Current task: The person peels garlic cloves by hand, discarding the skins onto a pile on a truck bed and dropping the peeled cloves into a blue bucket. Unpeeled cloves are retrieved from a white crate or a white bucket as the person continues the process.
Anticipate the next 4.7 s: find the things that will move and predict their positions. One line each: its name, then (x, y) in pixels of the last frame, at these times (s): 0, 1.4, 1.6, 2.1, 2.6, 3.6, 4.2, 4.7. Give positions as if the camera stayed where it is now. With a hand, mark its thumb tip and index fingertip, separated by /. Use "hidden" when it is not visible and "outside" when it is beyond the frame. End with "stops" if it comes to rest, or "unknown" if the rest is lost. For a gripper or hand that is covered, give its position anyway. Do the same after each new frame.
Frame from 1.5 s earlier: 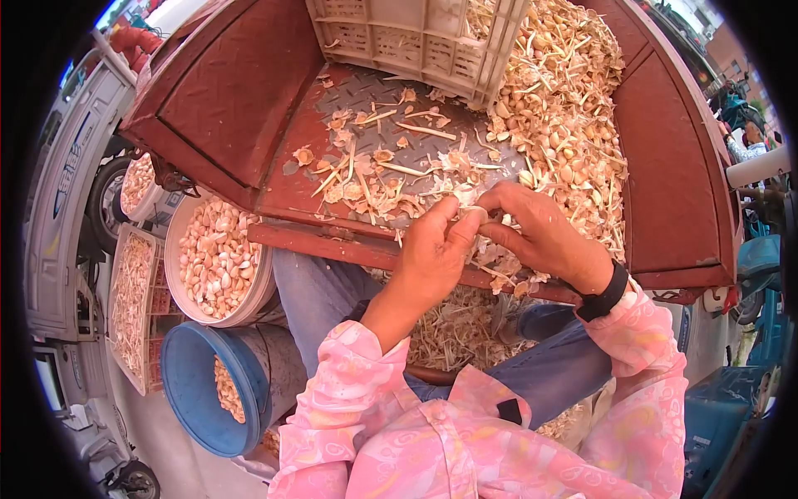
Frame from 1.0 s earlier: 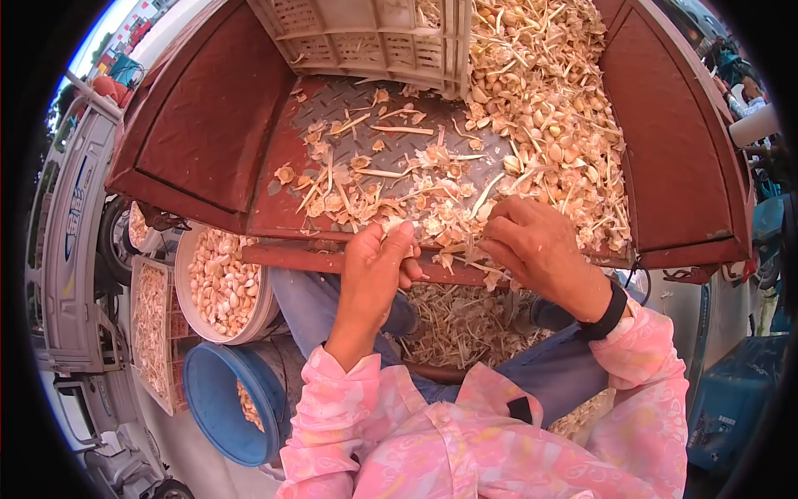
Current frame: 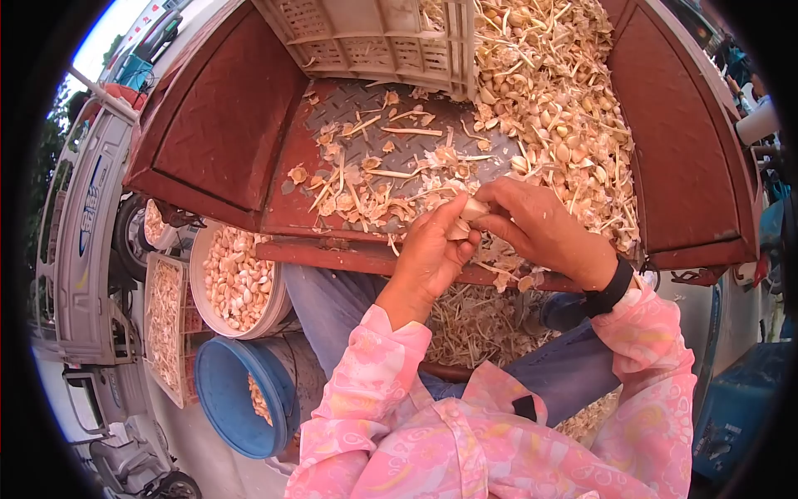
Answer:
large pale garlic clove: (469, 212) (477, 475) (454, 484) (263, 277) hidden hidden hidden hidden
left hand: (457, 192)/(473, 200) outside outside (242, 267)/(262, 251) (390, 232)/(378, 198) (478, 246)/(474, 221) (457, 207)/(464, 190) (479, 202)/(474, 196)
right hand: (484, 219)/(488, 199) (457, 186)/(459, 180) (479, 204)/(469, 195) (493, 207)/(489, 194) (486, 210)/(477, 193) (509, 218)/(524, 225) (517, 239)/(513, 225) (567, 183)/(570, 180)

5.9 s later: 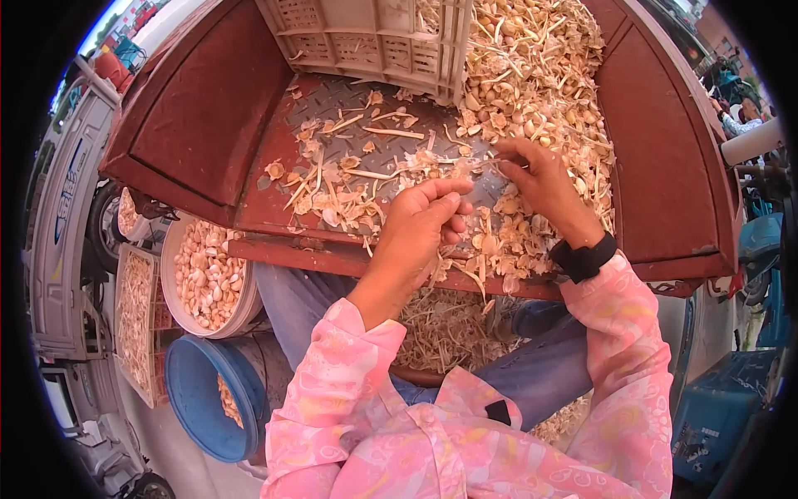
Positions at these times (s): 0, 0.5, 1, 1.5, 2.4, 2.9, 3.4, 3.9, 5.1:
garlic clove: hidden hidden hidden hidden (523, 193) (528, 198) (509, 232) (514, 245) hidden
left hand: (460, 195)/(470, 187) (202, 465)/(198, 456) (234, 316)/(242, 292) (461, 208)/(475, 209) outside (593, 466)/(635, 449) (502, 231)/(505, 236) (507, 235)/(509, 247) (492, 198)/(496, 190)
right hand: (504, 167)/(500, 150) (482, 185)/(479, 168) (478, 205)/(470, 191) (500, 199)/(491, 182) (530, 193)/(522, 179) (532, 200)/(527, 183) (519, 239)/(522, 229) (526, 265)/(536, 253) (543, 221)/(535, 214)

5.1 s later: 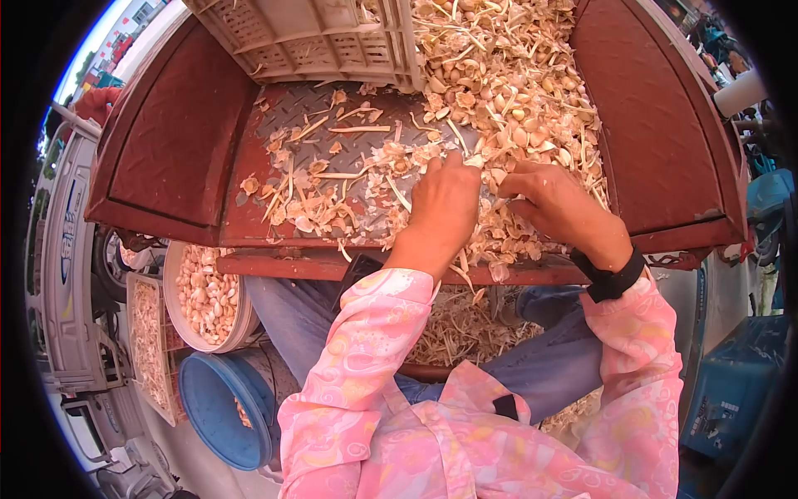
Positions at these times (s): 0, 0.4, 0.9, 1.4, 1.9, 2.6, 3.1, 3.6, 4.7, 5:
white garlic clove: (474, 162) (427, 177) hidden hidden hidden hidden hidden hidden hidden hidden
garlic clove: hidden hidden (482, 187) (485, 198) (253, 283) hidden hidden hidden hidden hidden
garlic clove: hidden hidden hidden hidden hidden hidden (476, 207) (481, 224) (465, 226) (461, 227)
garlic clove: hidden hidden hidden hidden hidden hidden hidden hidden (492, 188) (489, 212)
left hand: (464, 182)/(468, 173) (423, 169)/(424, 153) (459, 185)/(476, 176) (476, 204)/(482, 192) (244, 294)/(247, 270) (391, 254)/(393, 222) (477, 215)/(475, 193) (483, 233)/(480, 208) (490, 195)/(491, 185) (495, 220)/(490, 211)
right hand: (521, 200)/(512, 194) (510, 207)/(503, 193) (484, 197)/(471, 180) (492, 201)/(493, 186) (552, 186)/(549, 179) (506, 202)/(506, 192) (499, 216)/(495, 203) (498, 228)/(506, 220) (512, 207)/(506, 191) (513, 218)/(509, 206)

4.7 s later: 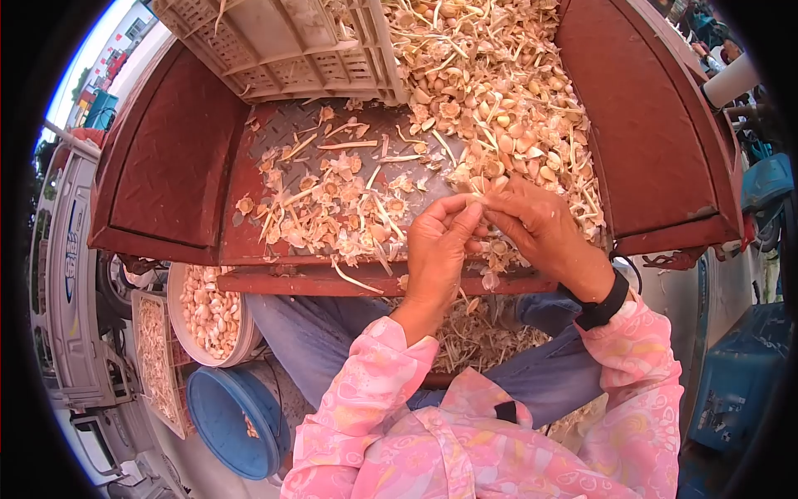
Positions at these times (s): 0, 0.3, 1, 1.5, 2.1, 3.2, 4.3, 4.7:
garlic clove: (451, 239) (447, 240) (456, 268) hidden hidden hidden hidden hidden
garlic clove: (476, 200) (474, 224) hidden hidden hidden hidden hidden hidden
garlic clove: hidden hidden hidden (482, 223) (465, 264) hidden hidden hidden
garlic clove: hidden hidden hidden hidden hidden (496, 179) (437, 194) (478, 207)
left hand: (475, 207)/(476, 196) (480, 231)/(475, 223) (464, 237)/(470, 240) (479, 222)/(487, 224) (453, 262)/(462, 268) (205, 360)/(200, 348) (450, 192)/(456, 184) (492, 201)/(495, 194)
right hand: (497, 218)/(490, 202) (498, 229)/(493, 217) (513, 194)/(513, 187) (489, 225)/(485, 222) (480, 264)/(480, 256) (508, 190)/(506, 179) (514, 193)/(516, 184) (507, 207)/(506, 200)

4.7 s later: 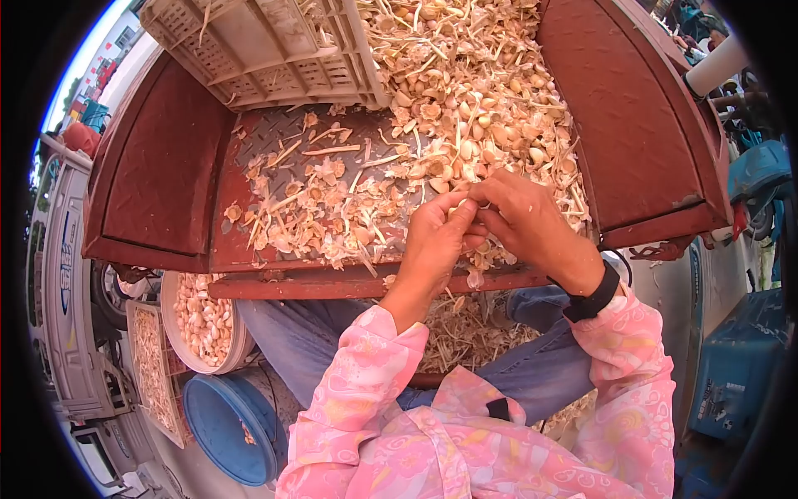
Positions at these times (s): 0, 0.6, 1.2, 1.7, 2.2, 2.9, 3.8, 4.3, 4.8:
garlic clove: (459, 206) (445, 220) (441, 240) hidden hidden hidden hidden hidden hidden
garlic clove: hidden (503, 199) (460, 201) hidden hidden hidden hidden hidden hidden
garlic clove: hidden hidden hidden hidden (438, 176) (441, 210) (379, 195) hidden hidden
left hand: (472, 200)/(476, 192) (434, 214)/(453, 204) (427, 217)/(445, 208) (218, 400)/(220, 397) (385, 222)/(395, 199) (441, 219)/(443, 205) (375, 194)/(384, 183) (377, 212)/(388, 202) (396, 203)/(413, 192)
right hand: (487, 205)/(486, 198) (516, 201)/(512, 189) (483, 195)/(483, 182) (480, 130)/(475, 118) (444, 188)/(442, 172) (463, 222)/(460, 212) (495, 167)/(490, 157) (486, 145)/(477, 128) (464, 144)/(460, 133)

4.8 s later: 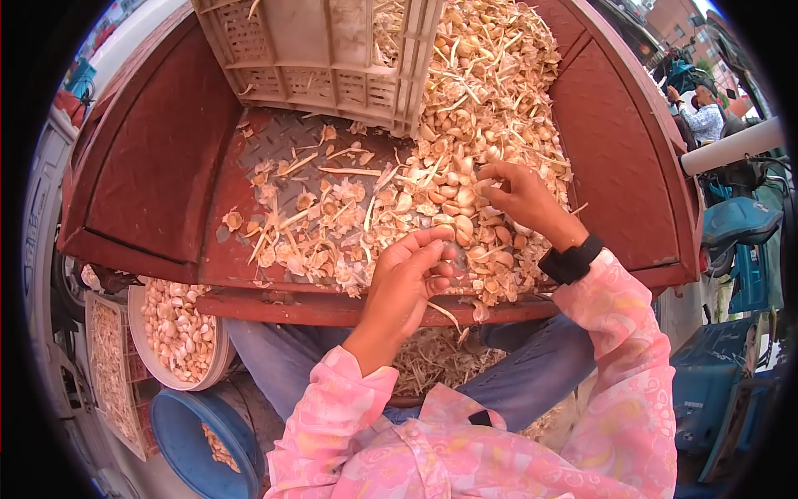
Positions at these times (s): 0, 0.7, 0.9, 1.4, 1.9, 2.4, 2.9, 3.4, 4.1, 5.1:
garlic clove: (484, 185) (435, 233) (419, 235) (306, 318) hidden hidden hidden hidden hidden hidden
garlic clove: hidden hidden hidden hidden hidden (439, 251) (451, 274) hidden hidden hidden
garlic clove: hidden hidden hidden hidden hidden hidden hidden hidden (407, 191) (416, 251)
left hand: (436, 243)/(448, 233) (440, 229)/(438, 213) (437, 239)/(433, 218) (290, 308)/(315, 284) (192, 414)/(183, 405) (443, 253)/(443, 236) (451, 291)/(444, 248) (407, 226)/(422, 228) (402, 203)/(421, 218) (407, 247)/(415, 239)
right hand: (488, 190)/(484, 178) (476, 179)/(478, 174) (485, 185)/(487, 181) (491, 194)/(490, 186) (452, 211)/(448, 202) (449, 259)/(450, 253) (453, 281)/(462, 272) (453, 209)/(452, 201) (421, 202)/(425, 194) (445, 218)/(436, 218)

